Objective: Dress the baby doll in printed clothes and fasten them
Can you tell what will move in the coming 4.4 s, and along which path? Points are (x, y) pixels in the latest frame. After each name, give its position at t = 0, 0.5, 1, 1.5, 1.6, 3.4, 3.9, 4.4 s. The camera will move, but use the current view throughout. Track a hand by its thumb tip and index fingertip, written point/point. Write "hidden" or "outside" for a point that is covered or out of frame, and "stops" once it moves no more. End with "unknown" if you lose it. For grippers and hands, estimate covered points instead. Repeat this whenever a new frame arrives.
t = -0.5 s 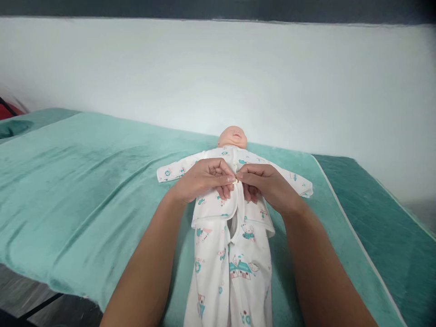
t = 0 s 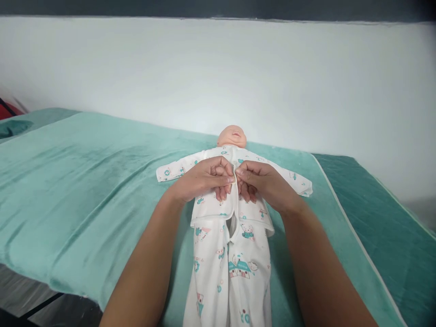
white printed baby shirt: (232, 185) (232, 186) (231, 185) (230, 185) (230, 186) (229, 185) (231, 187) (233, 203)
left hand: (238, 180)/(231, 178) (240, 182)/(233, 179) (232, 183)/(230, 178) (228, 186)/(230, 182) (228, 186)/(230, 181) (200, 151)/(199, 150) (191, 156)/(194, 153) (165, 181)/(164, 165)
right hand: (234, 170)/(243, 186) (232, 167)/(238, 183) (233, 178)/(239, 181) (237, 190)/(237, 185) (239, 191)/(236, 183) unknown

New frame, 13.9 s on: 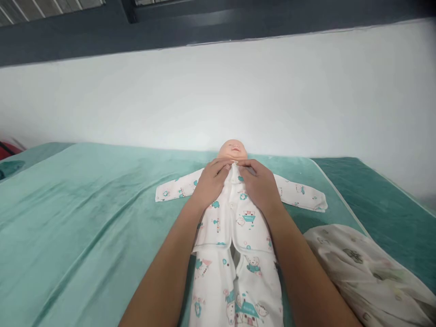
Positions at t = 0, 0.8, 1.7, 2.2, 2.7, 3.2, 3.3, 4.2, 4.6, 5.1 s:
left hand: (228, 166)/(239, 164) (229, 167)/(239, 165) (231, 169)/(243, 167) (232, 170)/(240, 167) (233, 171)/(239, 173) (233, 171)/(242, 173) (233, 171)/(242, 171) (233, 169)/(239, 168) (235, 166)/(236, 168) (232, 169)/(235, 171)

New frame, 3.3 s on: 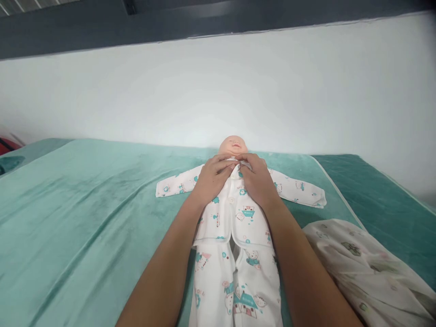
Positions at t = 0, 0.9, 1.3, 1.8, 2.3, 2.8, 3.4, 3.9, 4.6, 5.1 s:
left hand: (233, 166)/(242, 166) (233, 164)/(239, 163) (236, 161)/(236, 164) (232, 164)/(235, 166) (232, 163)/(236, 166) (236, 165)/(238, 169) (233, 162)/(236, 167) (232, 174)/(232, 180) (229, 180)/(230, 185) (233, 181)/(236, 185)
right hand: (244, 167)/(235, 160) (243, 166)/(232, 163) (243, 166)/(233, 163) (243, 167)/(234, 162) (244, 167)/(235, 162) (245, 168)/(236, 164) (245, 168)/(237, 165) (248, 177)/(240, 174) (242, 189)/(237, 185) (243, 188)/(236, 186)

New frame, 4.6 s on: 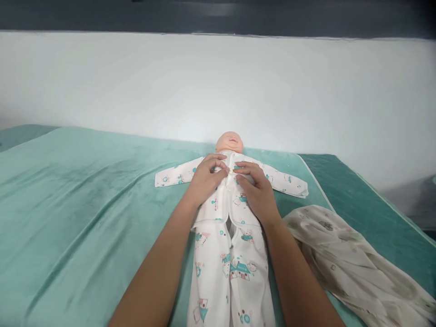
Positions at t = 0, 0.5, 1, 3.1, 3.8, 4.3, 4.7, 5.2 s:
white printed baby shirt: (230, 189) (230, 188) (230, 189) (249, 181) (233, 185) stops
left hand: (228, 170)/(228, 174) (231, 169)/(234, 174) (229, 190)/(228, 192) (236, 179)/(238, 168) (203, 168)/(201, 167) (177, 170)/(185, 165) (204, 162)/(207, 155) (187, 164)/(191, 161)
right hand: (239, 177)/(234, 174) (240, 177)/(234, 174) (240, 175)/(236, 190) (272, 171)/(269, 174) (259, 176)/(265, 175) (277, 182)/(280, 175) (249, 164)/(244, 157) (267, 167)/(260, 166)

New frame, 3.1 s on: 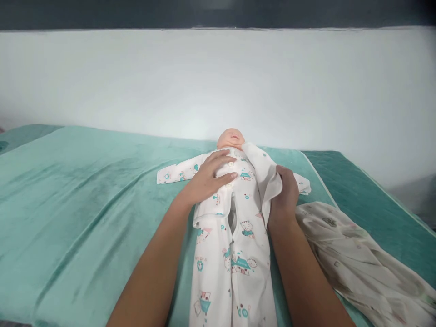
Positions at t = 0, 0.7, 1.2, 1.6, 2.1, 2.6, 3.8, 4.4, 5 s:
baby doll: (233, 202) (233, 202) (233, 202) (233, 202) (233, 202) (233, 202) (229, 198) (236, 198) (242, 200)
white printed baby shirt: (251, 177) (234, 182) (236, 184) (234, 183) (232, 184) (233, 183) (195, 188) (201, 189) (205, 191)
left hand: (237, 175)/(239, 164) (204, 165)/(202, 164) (179, 168)/(187, 162) (205, 159)/(208, 152) (188, 161)/(192, 159) (198, 166)/(211, 154) (189, 164)/(189, 161) (181, 164)/(186, 159) (182, 169)/(188, 162)
right hand: (274, 167)/(271, 170) (261, 173)/(266, 172) (279, 179)/(283, 172) (251, 161)/(245, 154) (269, 163)/(262, 163) (256, 163)/(247, 157) (199, 168)/(202, 169) (203, 162)/(199, 161) (206, 160)/(204, 159)

